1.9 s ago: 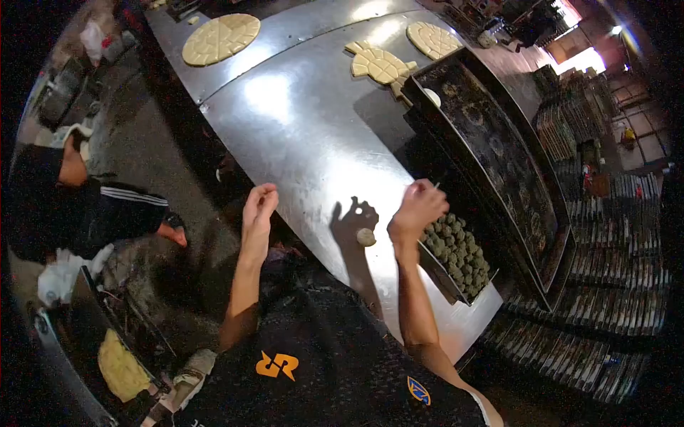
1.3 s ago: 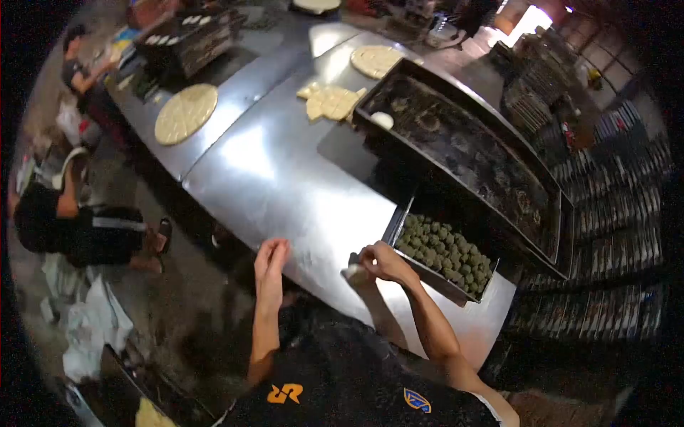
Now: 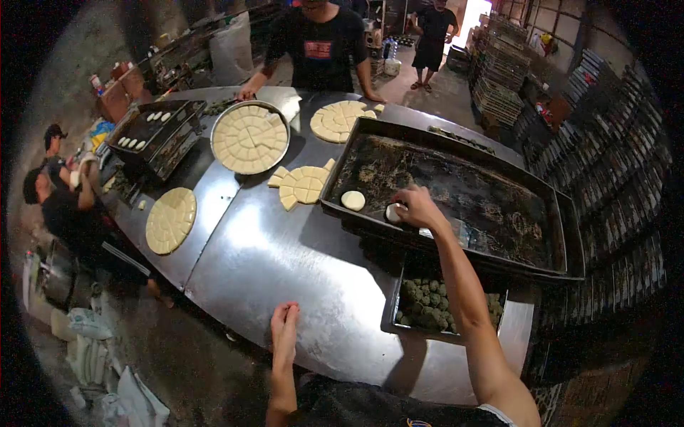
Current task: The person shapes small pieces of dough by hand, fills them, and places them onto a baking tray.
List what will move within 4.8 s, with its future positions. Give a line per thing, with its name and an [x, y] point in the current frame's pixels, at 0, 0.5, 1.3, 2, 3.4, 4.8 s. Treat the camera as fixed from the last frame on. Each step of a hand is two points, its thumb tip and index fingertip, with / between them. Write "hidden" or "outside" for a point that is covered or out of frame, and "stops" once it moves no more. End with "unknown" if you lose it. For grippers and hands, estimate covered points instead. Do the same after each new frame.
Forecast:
small pale dough piece: hidden hidden hidden hidden [312, 335] [355, 366]
left hand: [292, 306]/[295, 304] [358, 284]/[358, 282] [329, 355]/[331, 350] [309, 333]/[275, 316] [308, 342]/[301, 339] [356, 366]/[360, 347]
right hand: [399, 210]/[399, 197] [440, 311]/[439, 309] [355, 357]/[351, 350] [360, 370]/[359, 361] [349, 371]/[348, 363] [361, 368]/[365, 365]

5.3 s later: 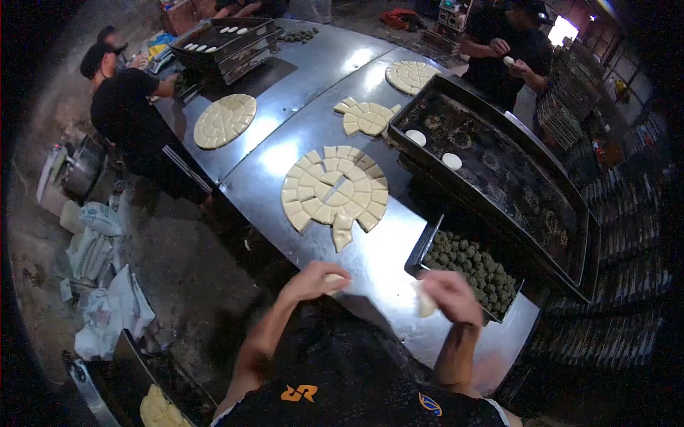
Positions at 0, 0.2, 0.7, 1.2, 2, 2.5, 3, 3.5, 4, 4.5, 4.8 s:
small pale dough piece: [425, 299] [455, 277] [375, 255] [378, 268] [332, 257] [400, 265] [388, 255] [404, 252] [414, 257] [399, 265] [391, 264]
small pale dough piece: [333, 282] [344, 268] [357, 262] [349, 277] [345, 261] stops
green filling ball: hidden hidden hidden hidden hidden hidden hidden [439, 242] [414, 256] [398, 264] hidden
left hand: [348, 283]/[348, 282] [350, 252]/[349, 247] [366, 252]/[367, 244] [370, 271]/[369, 268] [333, 255]/[339, 245] [394, 267]/[393, 248] [389, 252]/[389, 248] [398, 246]/[401, 250] [409, 253]/[414, 255] [390, 264]/[394, 246] [385, 258]/[395, 251]
right hand: [423, 284]/[414, 288] [463, 260]/[445, 258] [375, 258]/[377, 244] [382, 269]/[383, 261] [381, 256]/[385, 242] [397, 271]/[397, 262] [444, 244]/[444, 234] [438, 252]/[444, 240] [414, 270]/[421, 249] [406, 268]/[408, 250] [394, 272]/[394, 255]

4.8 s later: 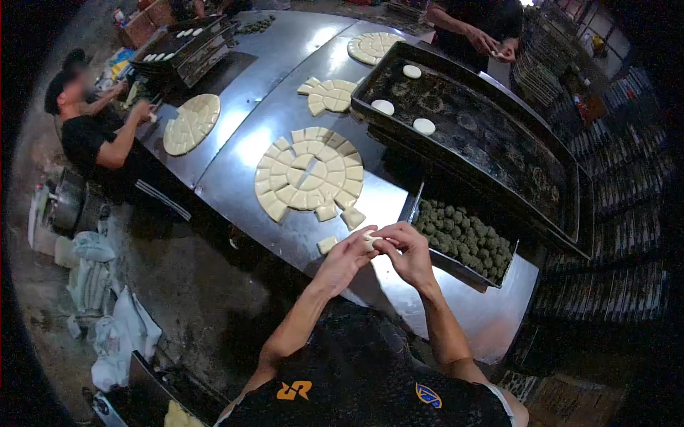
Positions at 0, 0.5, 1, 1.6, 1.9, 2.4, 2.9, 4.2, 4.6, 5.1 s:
small pale dough piece: [370, 243] [358, 241] [360, 238] [357, 262] [398, 224] [450, 171] [461, 146] stops
small pale dough piece: [327, 246] [327, 246] [327, 246] [327, 246] [327, 246] [337, 243] [377, 238] [381, 237] [376, 242] [365, 241]
green filling ball: hidden hidden hidden hidden hidden hidden hidden [383, 238] [377, 240] [365, 240]
left hand: [363, 238]/[374, 229] [357, 238]/[360, 233] [353, 234]/[360, 228] [283, 242]/[285, 235] [310, 244]/[308, 234] [338, 249]/[335, 238] [372, 241]/[370, 228] [380, 238]/[383, 238] [373, 237]/[380, 233] [359, 245]/[366, 231]
right hand: [375, 250]/[373, 232] [369, 244]/[368, 232] [365, 241]/[368, 232] [388, 206]/[397, 190] [349, 232]/[356, 225] [453, 177]/[456, 164] [409, 214]/[398, 221] [391, 252]/[391, 233] [386, 252]/[384, 232] [374, 259]/[372, 236]

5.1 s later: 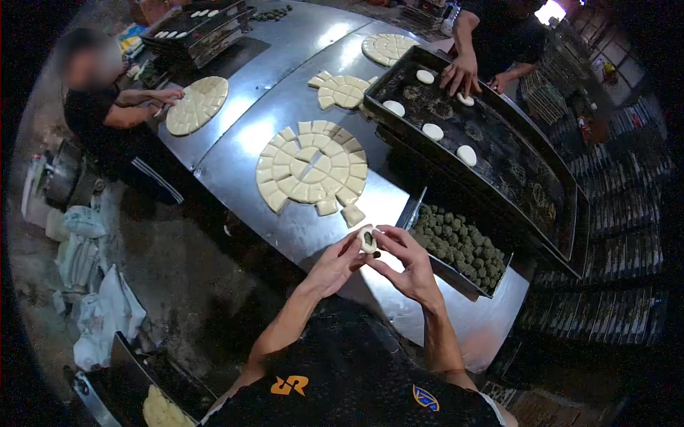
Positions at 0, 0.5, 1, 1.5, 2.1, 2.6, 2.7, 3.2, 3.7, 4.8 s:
small pale dough piece: [368, 239] [358, 247] [349, 245] [356, 242] [388, 240] [410, 239] [476, 198] [498, 181] stops
small pale dough piece: [353, 215] [353, 215] [353, 215] [353, 215] [353, 215] [359, 219] [360, 219] [383, 238] [387, 256] [375, 246]
left hand: [360, 243]/[368, 230] [351, 242]/[357, 236] [341, 229]/[350, 229] [349, 233]/[357, 229] [299, 230]/[301, 225] [366, 223]/[353, 220] [366, 223]/[356, 217] [381, 238]/[376, 227] [392, 255]/[390, 257] [368, 237]/[378, 242]
right hand: [376, 258]/[376, 235] [365, 246]/[367, 235] [359, 244]/[358, 230] [360, 250]/[361, 239] [354, 223]/[362, 220] [416, 247]/[419, 235] [479, 205]/[486, 195] [442, 210]/[439, 212] [420, 237]/[424, 239] [390, 258]/[394, 232]

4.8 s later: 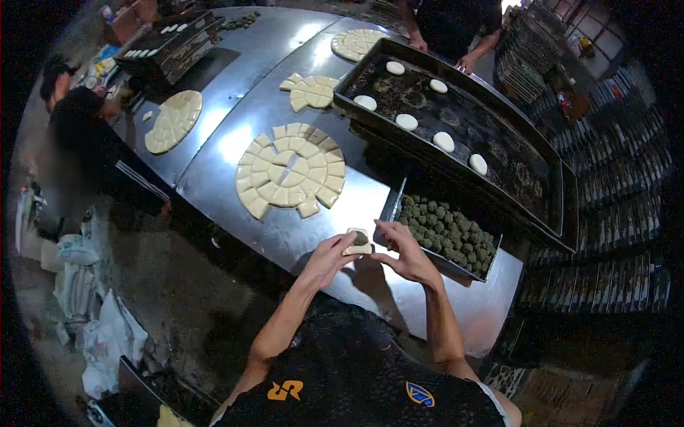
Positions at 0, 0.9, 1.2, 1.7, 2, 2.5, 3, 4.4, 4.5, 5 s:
small pale dough piece: [358, 242] [346, 236] [341, 237] [340, 236] [343, 237] [505, 183] stops
small pale dough piece: [308, 208] [308, 208] [308, 208] [308, 208] [308, 208] [308, 208] [306, 211] [375, 250] [360, 245] [376, 252]
green filling ball: [360, 239] [345, 235] hidden hidden hidden hidden hidden hidden hidden hidden
left hand: [350, 235]/[361, 238] [340, 238]/[349, 228] [334, 235]/[339, 229] [326, 227]/[333, 223] [324, 230]/[331, 223] [267, 235]/[273, 227] [309, 209]/[298, 209] [376, 249]/[376, 251] [363, 243]/[364, 242] [365, 241]/[373, 247]
right hand: [374, 253]/[375, 226] [358, 243]/[352, 228] [345, 246]/[342, 229] [342, 241]/[340, 230] [334, 246]/[334, 237] [340, 210]/[350, 189] [337, 240]/[343, 231] [395, 228]/[394, 231] [422, 240]/[424, 232] [404, 249]/[407, 238]

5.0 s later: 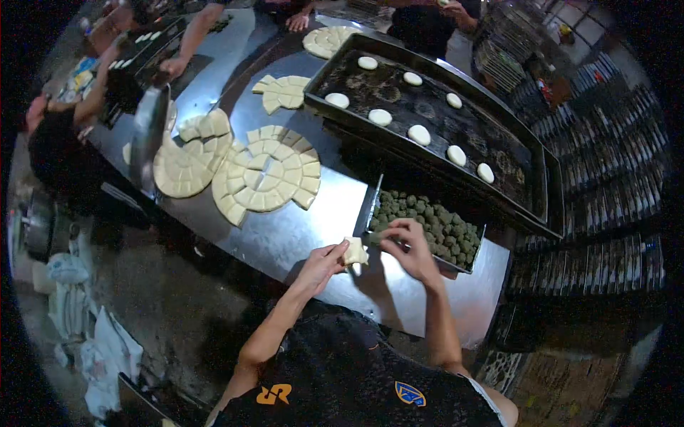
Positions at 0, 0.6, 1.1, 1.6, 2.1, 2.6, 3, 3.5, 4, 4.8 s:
small pale dough piece: [355, 252] [342, 250] [328, 247] [329, 242] [318, 242] [324, 251] [375, 234] [444, 209] [521, 196] [524, 200]
small pale dough piece: [303, 199] [303, 199] [303, 199] [303, 199] [303, 199] [303, 199] [303, 199] [306, 199] [289, 228] [291, 219]
green filling ball: [375, 238] [342, 250] hidden hidden hidden hidden hidden hidden hidden hidden
left hand: [343, 241]/[352, 246] [339, 248]/[344, 241] [329, 250]/[334, 235] [323, 236]/[330, 230] [313, 232]/[320, 229] [260, 235]/[259, 228] [277, 227]/[279, 223] [310, 201]/[301, 197] [288, 230]/[281, 218] [285, 221]/[279, 207]
right hand: [383, 247]/[386, 235] [350, 256]/[345, 239] [336, 259]/[332, 241] [333, 250]/[331, 238] [328, 244]/[328, 236] [333, 231]/[335, 221] [307, 220]/[316, 214] [442, 219]/[444, 208] [518, 194]/[522, 196] [446, 157]/[453, 145]

